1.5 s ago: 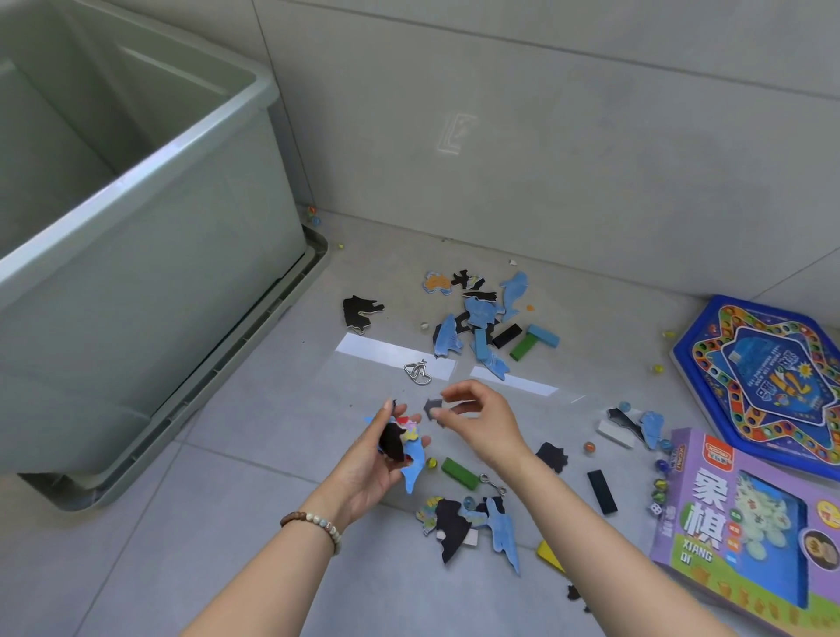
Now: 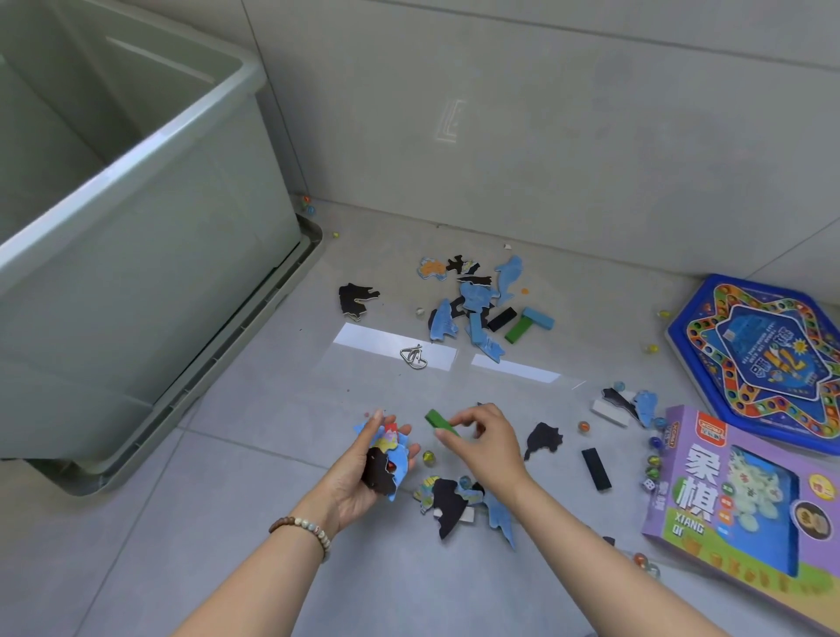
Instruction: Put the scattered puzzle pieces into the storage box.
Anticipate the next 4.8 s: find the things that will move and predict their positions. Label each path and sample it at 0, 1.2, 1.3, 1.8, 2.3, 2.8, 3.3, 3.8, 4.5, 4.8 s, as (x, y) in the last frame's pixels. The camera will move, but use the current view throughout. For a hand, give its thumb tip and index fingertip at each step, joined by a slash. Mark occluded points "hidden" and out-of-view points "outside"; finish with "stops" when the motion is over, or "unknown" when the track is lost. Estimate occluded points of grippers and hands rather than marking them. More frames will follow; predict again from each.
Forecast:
handful of colorful puzzle pieces: (385, 461) (408, 530) (408, 529) (390, 509) outside hidden hidden hidden hidden hidden
green block: (440, 422) (425, 530) (424, 529) (405, 505) outside hidden hidden hidden hidden hidden
bunch of black and blue puzzle pieces: (462, 507) (461, 504) (462, 504) (465, 486) (171, 248) hidden hidden hidden hidden hidden
yellow-green marble: (428, 457) (428, 457) (428, 457) (428, 457) (428, 457) (428, 457) (428, 457) (427, 451) (461, 433) (488, 448)
teal marble: hidden (448, 476) (448, 476) (448, 476) hidden hidden hidden (475, 421) (505, 453) (520, 468)
left hand: (388, 413)/(405, 421) (438, 498)/(442, 503) (437, 497)/(441, 503) (411, 470)/(421, 478) (1, 180)/(47, 218) outside (358, 413)/(343, 369) (434, 459)/(439, 450) (460, 404)/(480, 421) (493, 419)/(509, 446)
right hand: (437, 429)/(447, 424) (450, 510)/(479, 489) (450, 508)/(473, 491) (457, 490)/(475, 473) (193, 258)/(177, 247) (185, 212)/(219, 155) (480, 442)/(491, 401) (482, 436)/(484, 411) (511, 418)/(514, 402) (578, 430)/(581, 412)

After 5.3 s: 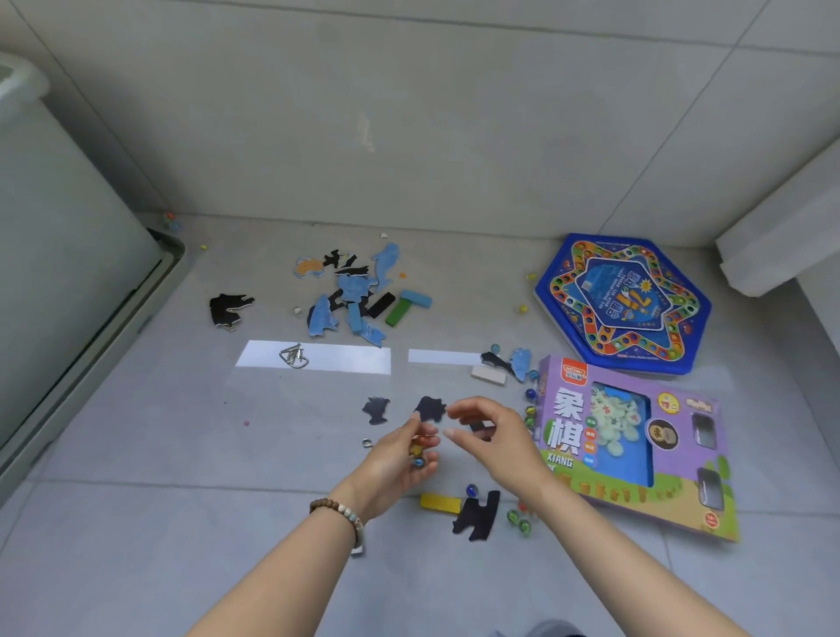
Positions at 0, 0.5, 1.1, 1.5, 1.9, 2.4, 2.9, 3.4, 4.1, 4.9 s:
yellow block: (440, 503) (440, 503) (438, 505) (394, 496) (369, 505) (504, 419) (509, 393) (514, 371) outside hidden
white block: (358, 546) (358, 546) (358, 546) (358, 546) (356, 516) (493, 416) hidden hidden hidden hidden
black block: (478, 428) (478, 428) (478, 428) (478, 428) (478, 428) (478, 433) (491, 417) (504, 379) (2, 149) hidden
white block: (488, 374) (488, 374) (488, 374) (488, 374) (488, 374) (488, 374) (488, 374) (485, 372) outside hidden
yellow-green marble: (416, 448) (404, 493) hidden hidden hidden hidden hidden hidden hidden hidden
dark blue marble: (472, 491) (472, 472) hidden hidden hidden hidden hidden hidden hidden hidden
left hand: (417, 412)/(435, 430) (409, 458)/(429, 472) (345, 469)/(360, 486) (304, 490)/(329, 498) (284, 479)/(307, 494) (356, 433)/(369, 454) (399, 431)/(411, 447) (386, 371)/(396, 386) outside outside
right hand: (445, 429)/(445, 414) (466, 474)/(464, 466) (423, 511)/(430, 496) (359, 511)/(374, 499) (346, 514)/(368, 511) (462, 413)/(473, 417) (494, 407)/(489, 423) (483, 382)/(492, 372) outside (246, 222)/(257, 197)

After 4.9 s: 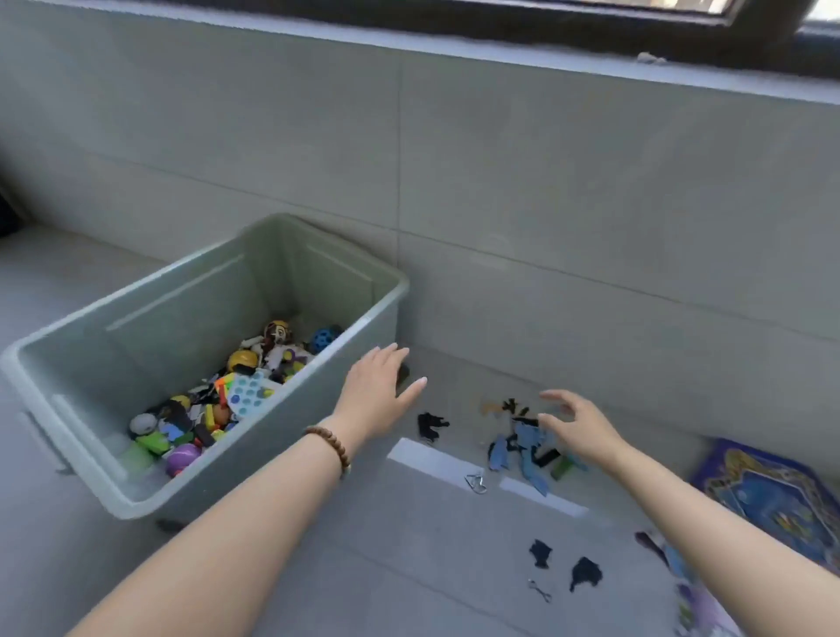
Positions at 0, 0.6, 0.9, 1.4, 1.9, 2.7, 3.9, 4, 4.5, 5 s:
bunch of green and red marbles: outside outside outside outside (661, 631) (626, 611) hidden hidden hidden hidden
purple xiangqi game box: (709, 615) (709, 615) (709, 615) (709, 615) (709, 615) outside outside stops
bunch of marbles and a die: (692, 614) (692, 614) (692, 614) (692, 614) (692, 614) (692, 614) (695, 604) (693, 594) (702, 587) (691, 578)
left hand: (423, 375)/(405, 343) outside/(636, 618) outside outside/(630, 630) (655, 608)/(696, 631) (630, 569)/(643, 601) (644, 564)/(640, 589) (641, 561)/(634, 584) (642, 597)/(633, 587) (643, 538)/(638, 558)
right hand: (537, 415)/(536, 394) outside outside outside (652, 628)/(655, 612) (682, 630)/(699, 610) (675, 595)/(686, 596) (686, 583)/(691, 585) (684, 568)/(694, 564) (685, 556)/(682, 559)

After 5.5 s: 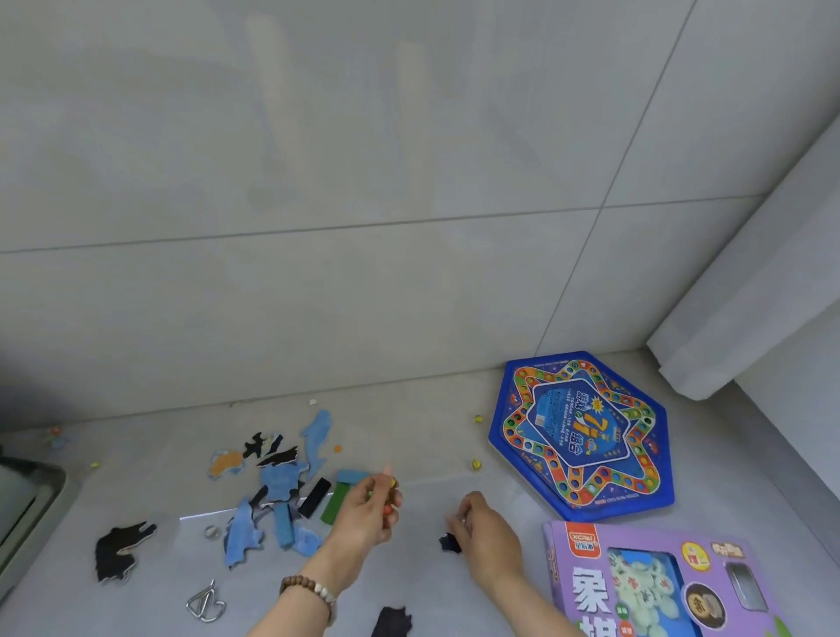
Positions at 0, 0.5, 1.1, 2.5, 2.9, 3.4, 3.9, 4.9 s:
bunch of green and red marbles: (391, 499) (395, 457) (353, 447) hidden hidden hidden hidden hidden
bunch of marbles and a die: (497, 510) (496, 460) (455, 454) hidden hidden hidden hidden hidden
black jagged puzzle piece: (121, 550) (121, 550) (121, 550) (121, 550) (121, 550) (126, 542) (211, 506) (235, 494)
pile of blue and black puzzle pieces: (277, 483) (277, 483) (277, 483) (277, 483) (277, 483) (277, 483) (288, 483) (264, 516)
left hand: (392, 468)/(399, 489) (395, 428)/(404, 449) (351, 416)/(360, 439) outside outside (138, 545)/(118, 537) (195, 529)/(192, 503) (199, 492)/(205, 482)
right hand: (453, 512)/(460, 521) (468, 452)/(473, 445) (458, 432)/(449, 443) outside (187, 482)/(210, 457) (274, 491)/(306, 452) (276, 459)/(326, 411) (261, 465)/(270, 466)

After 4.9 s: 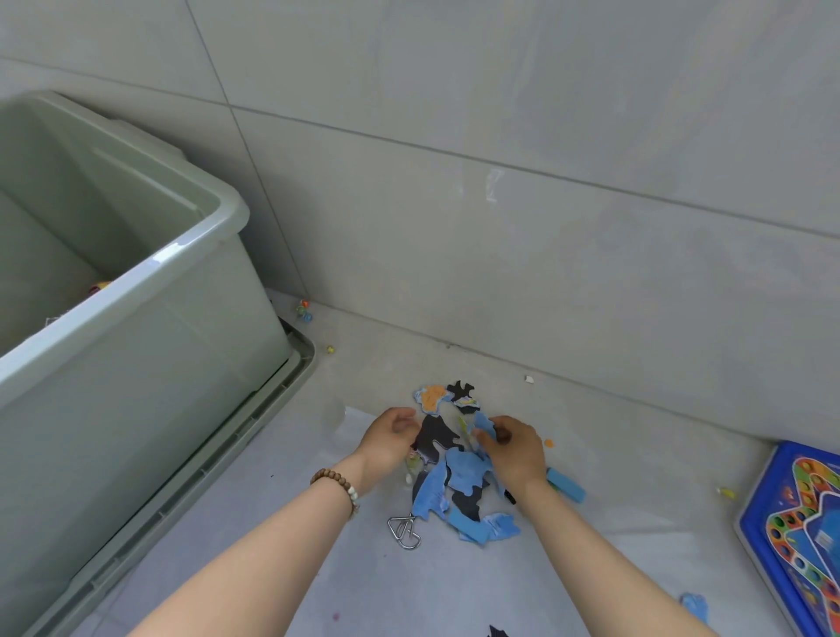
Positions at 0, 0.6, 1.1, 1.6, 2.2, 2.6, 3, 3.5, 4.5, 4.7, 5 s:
pile of blue and black puzzle pieces: (457, 470) (444, 476) (440, 474) (458, 430) (437, 503) (432, 499) (504, 465) (609, 482) (582, 486) (573, 484) (566, 475)
light blue puzzle piece: (497, 528) (497, 528) (497, 528) (497, 528) (497, 528) (497, 528) (497, 528) (486, 528) (434, 497) (426, 509) (426, 483)
light blue block: (466, 525) (466, 525) (466, 525) (466, 525) (466, 525) (466, 525) (466, 525) (468, 533) (471, 550) (459, 543) (468, 502)
left hand: (415, 422)/(415, 412) (412, 426)/(421, 425) (400, 435)/(416, 438) (413, 417)/(428, 417) (395, 489)/(410, 497) (396, 498)/(420, 497) (419, 481)/(423, 480) (499, 506)/(488, 494) (462, 520)/(449, 506) (445, 544)/(444, 519) (459, 502)/(442, 499)
right hand: (476, 425)/(483, 430) (476, 437)/(475, 426) (435, 436)/(453, 428) (457, 426)/(470, 415) (433, 506)/(461, 472) (425, 503)/(442, 490) (498, 464)/(508, 452) (611, 479)/(612, 466) (581, 479)/(583, 467) (570, 478)/(571, 466) (564, 473)/(561, 462)

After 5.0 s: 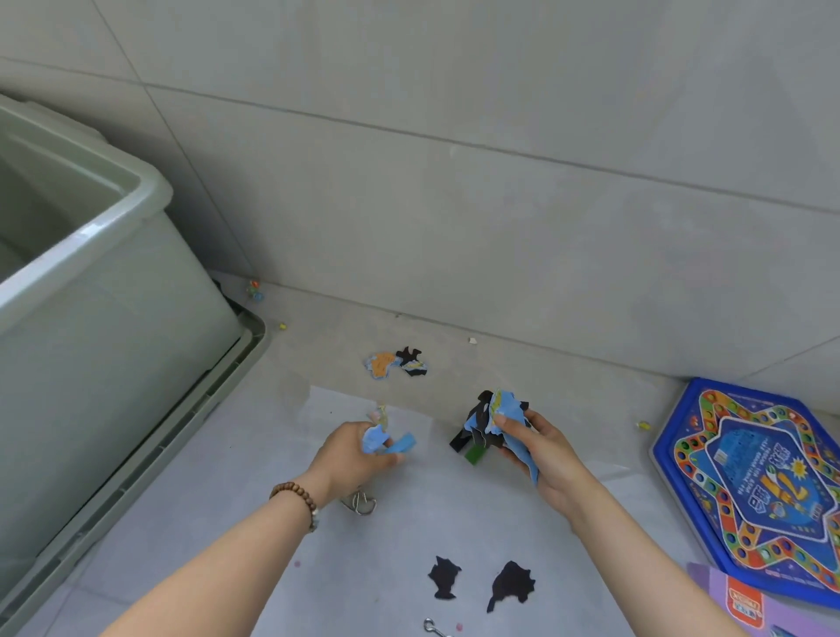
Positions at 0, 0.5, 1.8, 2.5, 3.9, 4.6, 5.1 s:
pile of blue and black puzzle pieces: (500, 420) (122, 264) hidden hidden hidden hidden hidden
light blue puzzle piece: (374, 439) outside hidden hidden hidden hidden hidden
light blue block: (400, 444) outside hidden hidden hidden hidden hidden
metal ring puzzle: (358, 502) (358, 502) (358, 502) (390, 529) hidden hidden hidden
black puzzle piece with tail: (512, 583) (512, 583) (512, 583) (508, 596) (367, 622) (381, 606) (437, 628)
small double-loop metal link: (433, 628) (433, 628) (433, 628) (433, 628) (419, 591) (380, 607) (437, 624)
left hand: (404, 452)/(389, 451) outside (379, 514)/(369, 474) (400, 541)/(388, 535) (373, 582)/(393, 582) (379, 562)/(408, 580) (453, 609)/(461, 605)
right hand: (495, 417)/(496, 409) (89, 257)/(118, 252) (480, 543)/(488, 513) (514, 608)/(527, 587) (419, 626)/(423, 634) (431, 577)/(450, 565) outside

